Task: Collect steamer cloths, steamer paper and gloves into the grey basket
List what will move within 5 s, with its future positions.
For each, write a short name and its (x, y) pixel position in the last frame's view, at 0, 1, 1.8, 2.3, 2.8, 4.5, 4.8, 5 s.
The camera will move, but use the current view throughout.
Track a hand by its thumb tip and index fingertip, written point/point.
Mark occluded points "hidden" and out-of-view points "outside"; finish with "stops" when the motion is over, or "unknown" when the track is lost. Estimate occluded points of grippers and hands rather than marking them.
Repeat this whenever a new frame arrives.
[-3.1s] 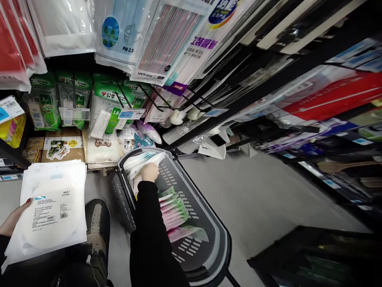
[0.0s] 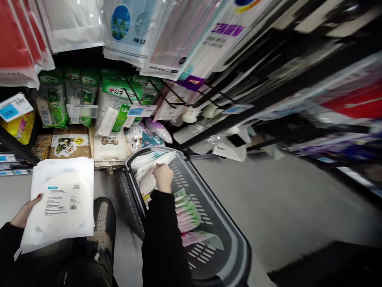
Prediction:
white steamer paper packet: (61, 203) (69, 201) (218, 202) (166, 178) (151, 172) (151, 172) hidden hidden
white steamer paper packet: hidden hidden (61, 204) (61, 204) (64, 202) (197, 183) (157, 170) (150, 176)
right hand: (157, 162)/(155, 165) (97, 187)/(95, 184) (263, 204)/(256, 201) (181, 180)/(181, 178) (157, 169)/(154, 169) (199, 187)/(206, 183) (164, 172)/(166, 170) (148, 168)/(146, 166)

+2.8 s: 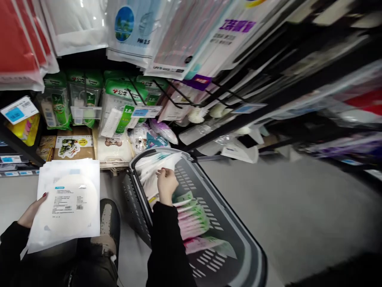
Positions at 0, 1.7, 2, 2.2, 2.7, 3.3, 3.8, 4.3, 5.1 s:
stack of white steamer paper packets: (67, 203) (62, 206) (62, 204) (65, 205) (66, 202) (47, 207) (62, 203) stops
white steamer paper packet: (67, 203) (206, 185) (162, 172) (155, 178) (155, 178) (155, 178) (155, 178) hidden hidden
white steamer paper packet: hidden (62, 207) (62, 205) (64, 206) (64, 204) (87, 196) (194, 195) (158, 174) (154, 180)
white steamer paper packet: hidden hidden hidden hidden hidden (48, 208) (62, 204) stops
right hand: (162, 170)/(159, 170) (207, 189)/(214, 186) (169, 173)/(171, 172) (152, 169)/(151, 168) (85, 195)/(94, 189) (110, 189)/(110, 190) (230, 204)/(229, 204) (161, 177)/(160, 175) (89, 192)/(92, 188)

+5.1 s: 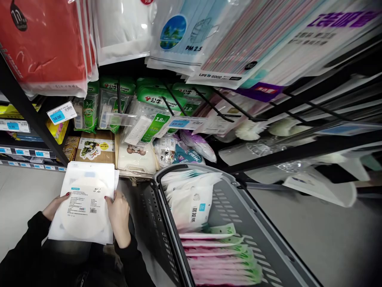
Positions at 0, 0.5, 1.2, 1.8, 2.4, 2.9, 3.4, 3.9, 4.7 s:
stack of white steamer paper packets: (85, 203) (83, 202) (66, 204) (82, 204) (83, 205) (89, 203) (87, 204) (82, 204) (83, 202)
white steamer paper packet: (85, 203) (84, 203) (97, 203) (252, 226) (192, 194) (195, 207) (195, 207) hidden hidden
white steamer paper packet: hidden hidden hidden (82, 205) (83, 205) (89, 204) (87, 205) (215, 215) (191, 190)
right hand: (109, 198)/(113, 194) (108, 198)/(111, 196) (125, 195)/(125, 198) (293, 239)/(275, 227) (190, 190)/(194, 193) (119, 198)/(120, 197) (109, 201)/(110, 201) (265, 238)/(278, 260) (187, 189)/(194, 196)

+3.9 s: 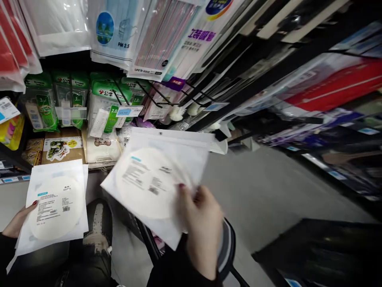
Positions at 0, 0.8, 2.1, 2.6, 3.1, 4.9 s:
white steamer paper packet: (155, 180) (147, 167) hidden (150, 164) (146, 165) (146, 165)
right hand: (180, 186)/(187, 197) (143, 167)/(149, 171) unknown

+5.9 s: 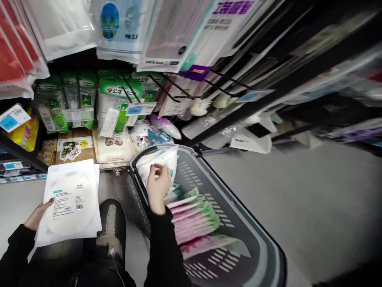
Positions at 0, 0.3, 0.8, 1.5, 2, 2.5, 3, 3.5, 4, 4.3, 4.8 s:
stack of white steamer paper packets: (69, 203) (70, 202) (71, 205) (66, 203) (65, 203) (68, 203) (68, 205) (70, 208) (59, 203) (67, 205) (67, 205)
white steamer paper packet: (69, 204) (70, 203) (73, 204) (215, 186) (162, 169) (158, 173) (158, 173) (158, 173) (158, 173) hidden hidden
white steamer paper packet: hidden hidden hidden (67, 203) (66, 204) (68, 203) (69, 204) (71, 207) (78, 203) (204, 200) (158, 167)
left hand: (58, 201)/(61, 195) (56, 200)/(61, 195) (53, 202)/(59, 196) (55, 201)/(57, 197) (53, 202)/(56, 198) (56, 201)/(59, 196) (55, 203)/(59, 197) (53, 200)/(58, 197) stops
right hand: (148, 167)/(149, 166) (87, 196)/(94, 191) (94, 191)/(93, 186) (260, 207)/(257, 209) (178, 173)/(181, 174) (142, 172)/(139, 172) (95, 194)/(100, 195) (97, 193)/(99, 197) (110, 198)/(107, 201) (258, 228)/(262, 230) (165, 172)/(165, 171)

